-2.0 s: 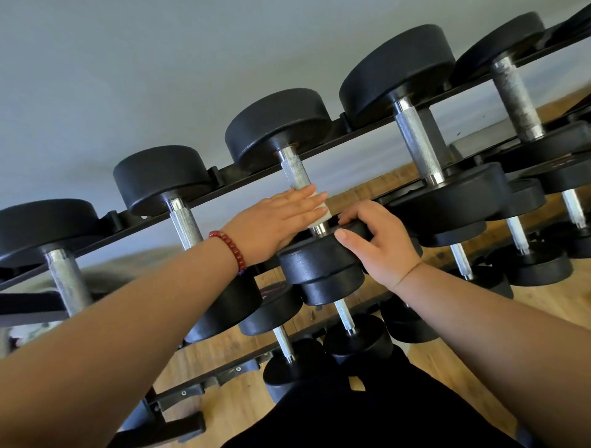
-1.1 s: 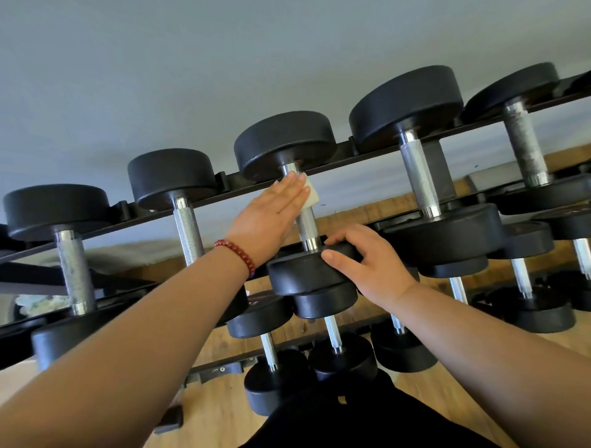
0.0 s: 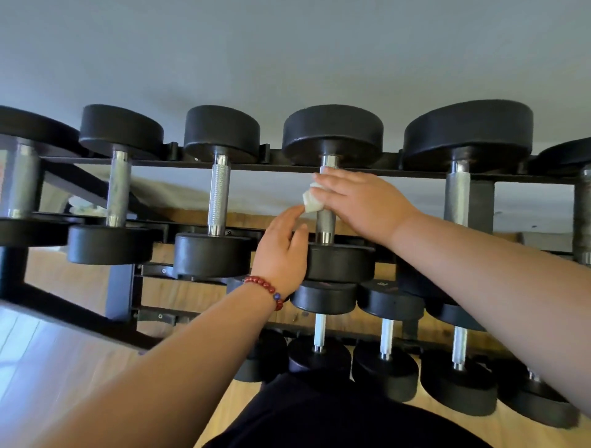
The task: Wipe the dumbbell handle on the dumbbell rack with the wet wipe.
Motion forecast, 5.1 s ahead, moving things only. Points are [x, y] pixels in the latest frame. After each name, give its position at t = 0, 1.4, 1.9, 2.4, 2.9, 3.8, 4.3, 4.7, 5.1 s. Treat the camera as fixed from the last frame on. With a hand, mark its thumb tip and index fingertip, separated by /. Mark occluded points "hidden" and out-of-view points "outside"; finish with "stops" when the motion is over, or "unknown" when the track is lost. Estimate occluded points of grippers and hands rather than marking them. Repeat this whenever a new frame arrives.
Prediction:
white wet wipe: [312, 200] [320, 188] [327, 184] [342, 192] [344, 178] [343, 179] [339, 171] [339, 184] [341, 195]
left hand: [301, 223]/[305, 205] [318, 241]/[304, 205] stops
right hand: [333, 204]/[317, 191] [324, 198]/[322, 176] [332, 180]/[339, 164] [336, 183]/[337, 175] [339, 168]/[337, 161] [340, 170]/[341, 160] [333, 168]/[334, 160] [340, 177]/[338, 163] [338, 187]/[336, 173]

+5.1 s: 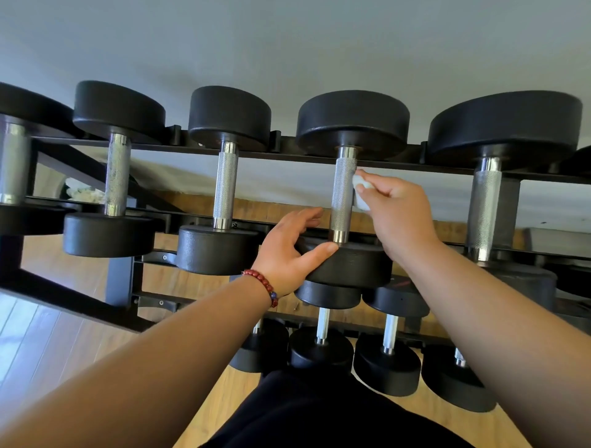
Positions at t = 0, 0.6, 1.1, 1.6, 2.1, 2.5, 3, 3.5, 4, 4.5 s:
white wet wipe: [360, 191] [361, 203] [361, 213] [363, 227] [359, 224] [374, 190] [352, 180] [332, 170] [362, 189] [357, 189]
right hand: [358, 183]/[355, 167] [353, 195]/[353, 188] [350, 206]/[344, 203] [356, 225]/[347, 221] [351, 223]/[348, 210] [377, 191]/[365, 164] [363, 231]/[336, 229] [365, 187]/[334, 180] [361, 184]/[356, 173] [353, 173]/[339, 170]

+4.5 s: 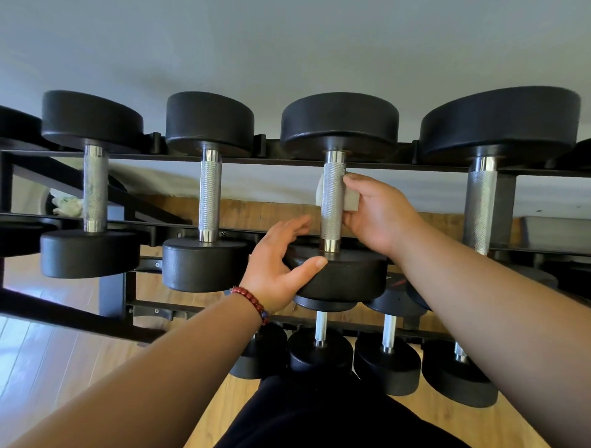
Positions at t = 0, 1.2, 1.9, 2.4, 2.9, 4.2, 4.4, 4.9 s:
white wet wipe: [347, 194] [347, 179] [349, 180] [352, 189] [352, 189] [352, 223] [353, 234] [351, 229]
right hand: [342, 178]/[328, 175] [339, 173]/[331, 166] [346, 171]/[339, 164] [349, 184]/[341, 174] [347, 185]/[338, 174] [346, 225]/[336, 212] [349, 239]/[340, 225] [342, 233]/[333, 218]

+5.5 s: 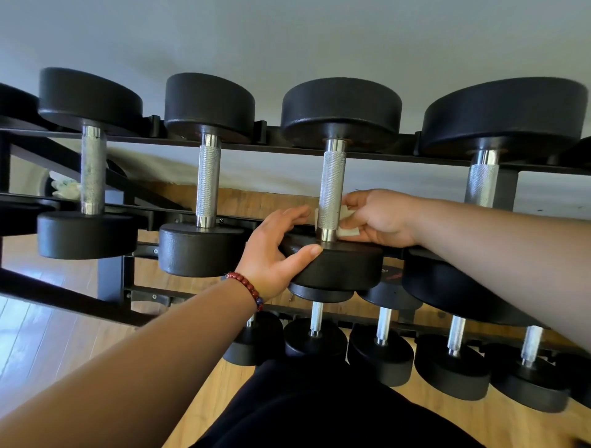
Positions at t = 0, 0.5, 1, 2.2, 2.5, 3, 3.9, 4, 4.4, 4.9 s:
white wet wipe: [346, 220] [349, 222] [359, 212] [456, 259] [467, 257] [507, 227] [474, 186] [482, 166] [483, 168] [482, 183]
left hand: [319, 241]/[308, 205] [319, 244]/[310, 207] [321, 242]/[312, 207] [445, 283]/[414, 245] [487, 288]/[448, 244] [480, 255]/[461, 220] [480, 239]/[459, 211] stops
right hand: [340, 228]/[323, 208] [352, 228]/[338, 211] [364, 216]/[354, 189] [491, 283]/[473, 253] [491, 283]/[483, 252] [533, 255]/[518, 217] [508, 217]/[485, 194] [511, 206]/[489, 179] [510, 218]/[485, 186] [525, 205]/[488, 187]

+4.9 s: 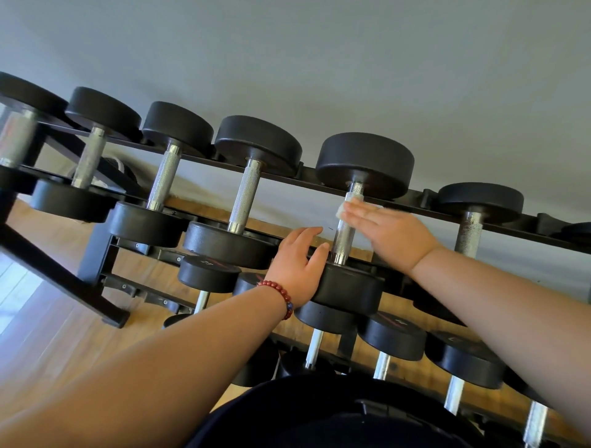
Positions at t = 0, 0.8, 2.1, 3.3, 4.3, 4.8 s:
white wet wipe: [346, 206] [347, 197] [348, 192] [333, 231] [339, 239] [349, 193]
right hand: [379, 229]/[348, 208] [373, 230]/[344, 207] [372, 216]/[345, 199] [359, 239]/[336, 234] [367, 244]/[341, 243] [375, 216]/[349, 197]

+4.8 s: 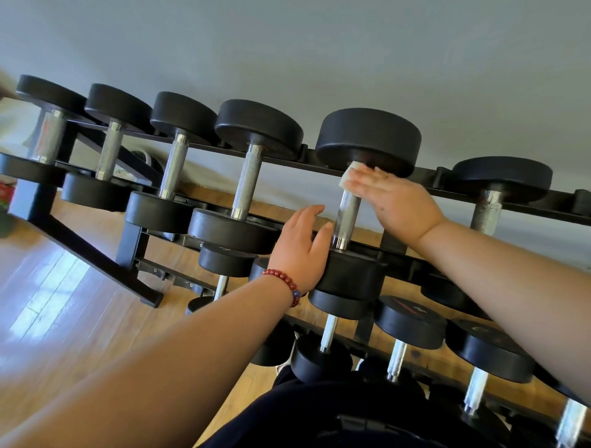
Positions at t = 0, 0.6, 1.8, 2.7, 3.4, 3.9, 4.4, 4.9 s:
white wet wipe: [350, 175] [350, 174] [367, 205] [366, 216] [362, 221] [364, 221] [363, 233] [365, 243]
right hand: [379, 197]/[349, 179] [376, 194]/[348, 181] [366, 206]/[362, 187] [364, 201]/[365, 197] [363, 209]/[358, 196] [364, 209]/[360, 199] [359, 223]/[357, 219] [358, 237]/[357, 229]

